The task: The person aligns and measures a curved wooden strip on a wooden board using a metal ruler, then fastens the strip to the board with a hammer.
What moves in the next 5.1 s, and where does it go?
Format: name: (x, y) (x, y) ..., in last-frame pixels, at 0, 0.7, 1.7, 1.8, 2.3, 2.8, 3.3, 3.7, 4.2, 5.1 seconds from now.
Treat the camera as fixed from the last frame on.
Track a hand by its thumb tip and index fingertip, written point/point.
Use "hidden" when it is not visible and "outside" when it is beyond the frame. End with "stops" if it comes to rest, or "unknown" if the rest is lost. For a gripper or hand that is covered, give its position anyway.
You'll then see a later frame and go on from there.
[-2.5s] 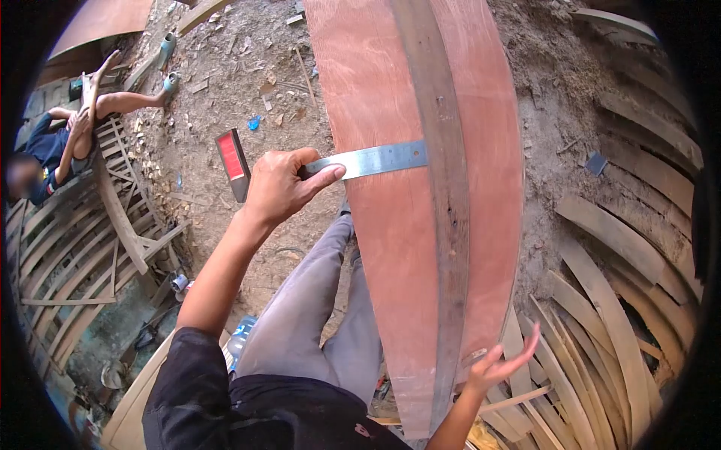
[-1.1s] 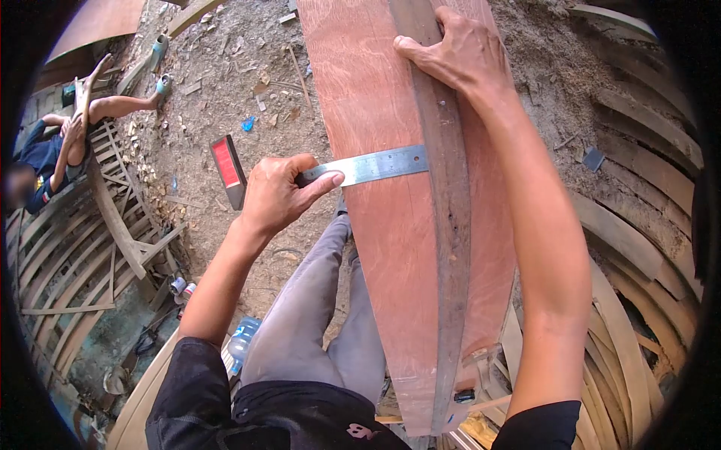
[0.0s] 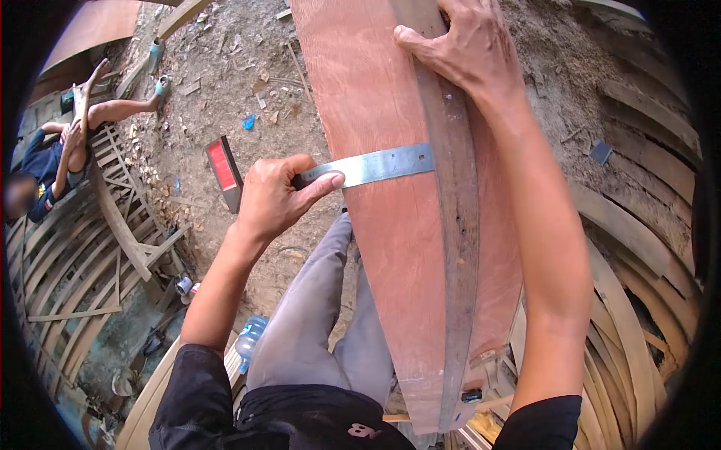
metal try square ruler with red and black handle: (335, 172) (336, 173) (338, 172) (338, 172) (329, 176) outside outside outside outside (278, 15)
claw hammer with wooden handle: (500, 361) (500, 361) (500, 361) (500, 361) (500, 361) (500, 361) (500, 361) (500, 361) (499, 365) (558, 174)
left hand: (338, 179)/(304, 187) (339, 179)/(303, 185) (340, 178)/(301, 186) (340, 178)/(300, 187) (331, 182)/(296, 189) outside outside outside outside outside
right hand: (411, 27)/outside (413, 27)/outside (416, 28)/(453, 4) (414, 27)/(452, 3) (408, 23)/outside (406, 28)/(443, 4) (421, 25)/outside (533, 341)/(550, 331) (494, 376)/(508, 368) (544, 188)/(542, 159)

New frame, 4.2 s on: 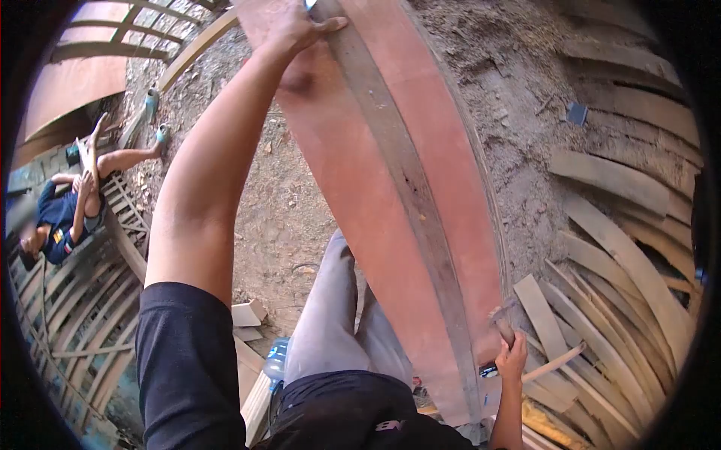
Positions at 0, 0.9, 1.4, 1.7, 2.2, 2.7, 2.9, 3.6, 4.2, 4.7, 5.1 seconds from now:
metal try square ruler with red and black handle: (308, 4) (248, 64) (250, 62) (247, 62) (248, 61) (248, 61) (249, 61) (280, 149) (294, 158) stops
claw hammer with wooden handle: (506, 330) (462, 117) (439, 99) (444, 92) (425, 98) (509, 153) (498, 208) (486, 214) stops
left hand: (342, 20)/(310, 1) (342, 24)/(314, 7) (344, 22)/(319, 3) (343, 22)/(317, 2) (344, 21)/outside (347, 20)/outside (345, 18)/outside (288, 156)/(273, 147) (305, 166)/(284, 164) (309, 164)/(286, 164) (312, 164)/(289, 168)
right hand: (502, 341)/(515, 330) (446, 130)/(443, 111) (436, 120)/(442, 103) (446, 113)/(445, 97) (432, 110)/(435, 100) (501, 190)/(506, 174) (495, 225)/(511, 207) (483, 228)/(501, 205) (485, 223)/(502, 203) stops

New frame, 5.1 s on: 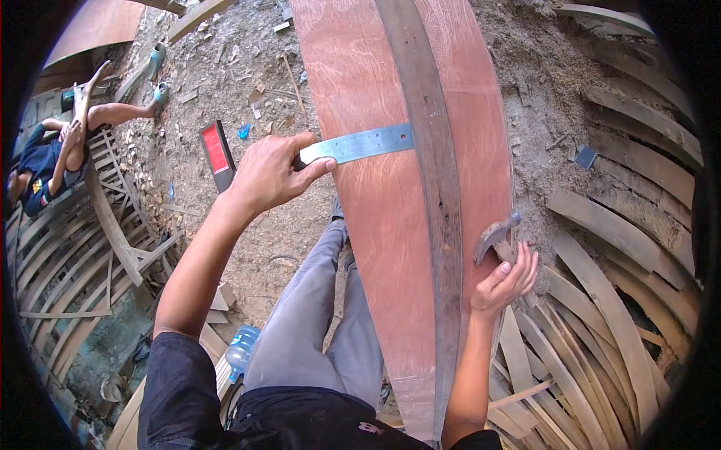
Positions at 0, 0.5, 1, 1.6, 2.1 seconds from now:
metal try square ruler with red and black handle: (320, 152) (321, 152) (318, 156) (359, 335) (378, 361)
claw hammer with wooden handle: (506, 253) (505, 252) (505, 251) (509, 267) (517, 286)
left hand: (336, 164)/(304, 161) (336, 163)/(303, 162) (330, 169)/(304, 167) (362, 343)/(341, 341) (384, 367)/(363, 363)

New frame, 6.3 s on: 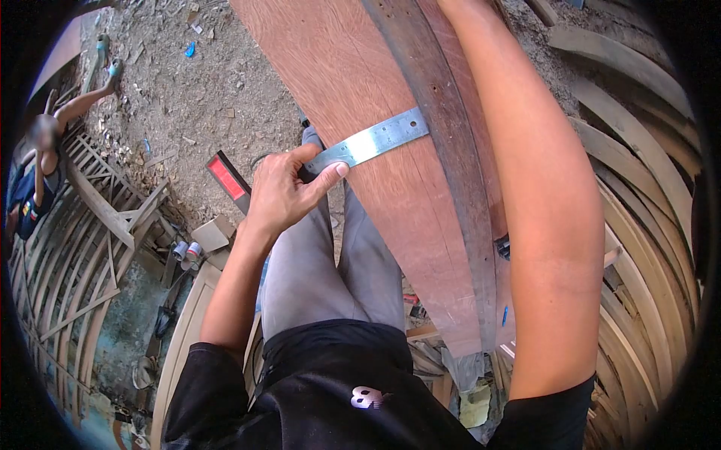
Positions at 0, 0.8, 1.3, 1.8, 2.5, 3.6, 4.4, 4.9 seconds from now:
metal try square ruler with red and black handle: (332, 157) (315, 167) (139, 39) hidden hidden hidden hidden hidden
claw hammer with wooden handle: (534, 6) outside outside outside outside outside outside outside
left hand: (343, 169)/(306, 178) (333, 172)/(311, 172) (137, 36)/(136, 54) unknown

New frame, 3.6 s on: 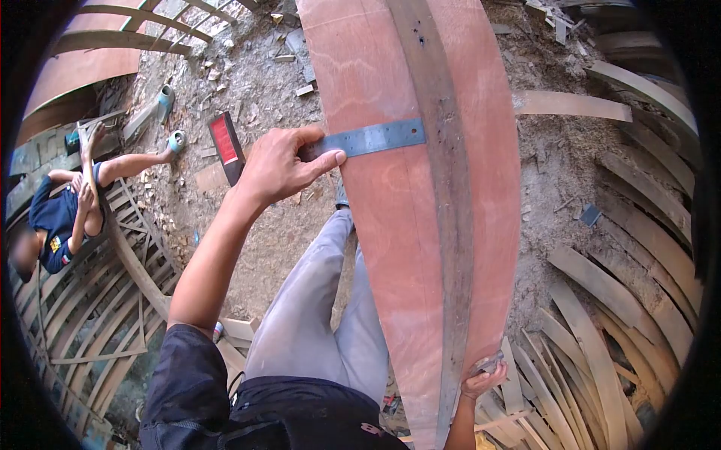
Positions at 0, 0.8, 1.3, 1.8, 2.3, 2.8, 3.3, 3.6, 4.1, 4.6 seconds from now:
metal try square ruler with red and black handle: (329, 145) (331, 146) (332, 146) (331, 146) (330, 147) (323, 150) outside outside stops
claw hammer with wooden handle: (488, 369) (490, 369) (489, 370) (536, 314) (518, 117) (496, 106) (496, 108) (495, 107) (493, 106) (528, 137)
left hand: (344, 156)/(315, 155) (345, 158)/(319, 156) (345, 157)/(322, 153) (343, 157)/(322, 151) (341, 156)/(323, 152) (332, 155)/(305, 156) outside (438, 2)/outside (428, 0)/outside outside
right hand: (488, 372)/(500, 362) (489, 372)/(500, 361) (485, 372)/(499, 364) (532, 327)/(534, 310) (517, 105)/(501, 113) (494, 92)/(480, 100) (493, 96)/(479, 101) (493, 96)/(479, 101) (491, 97)/(479, 102) (526, 148)/(525, 122)

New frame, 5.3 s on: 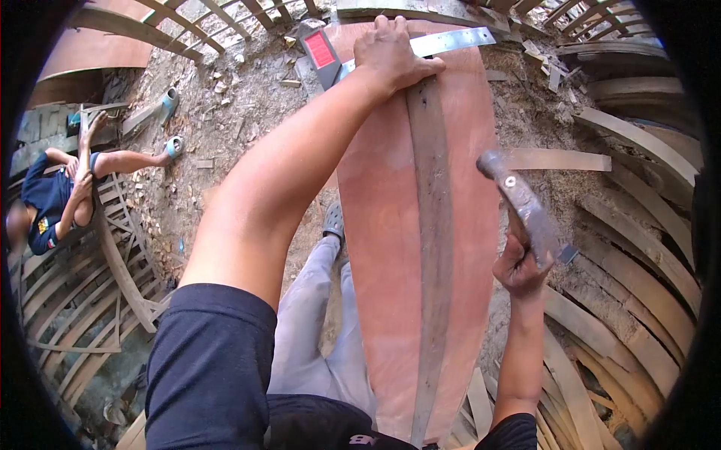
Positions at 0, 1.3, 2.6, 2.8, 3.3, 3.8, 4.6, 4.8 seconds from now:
metal try square ruler with red and black handle: (410, 47) (408, 51) (401, 47) (352, 69) (324, 195) (335, 196) stops
claw hammer with wooden handle: (522, 225) (516, 234) (505, 282) (499, 300) (496, 300) (493, 298) (489, 295) (488, 295)
left hand: (439, 63)/(398, 21) (439, 61)/(410, 26) (432, 51)/(403, 15) (370, 90)/(339, 63) (343, 207)/(307, 201) (352, 209)/(324, 200) (354, 208)/(327, 198) (355, 208)/(331, 196)
right hand: (503, 232)/(515, 210) (490, 210)/(495, 193) (499, 296)/(510, 278) (489, 313)/(500, 296) (488, 312)/(496, 301) (485, 309)/(485, 308) (481, 309)/(492, 292) (481, 308)/(492, 291)

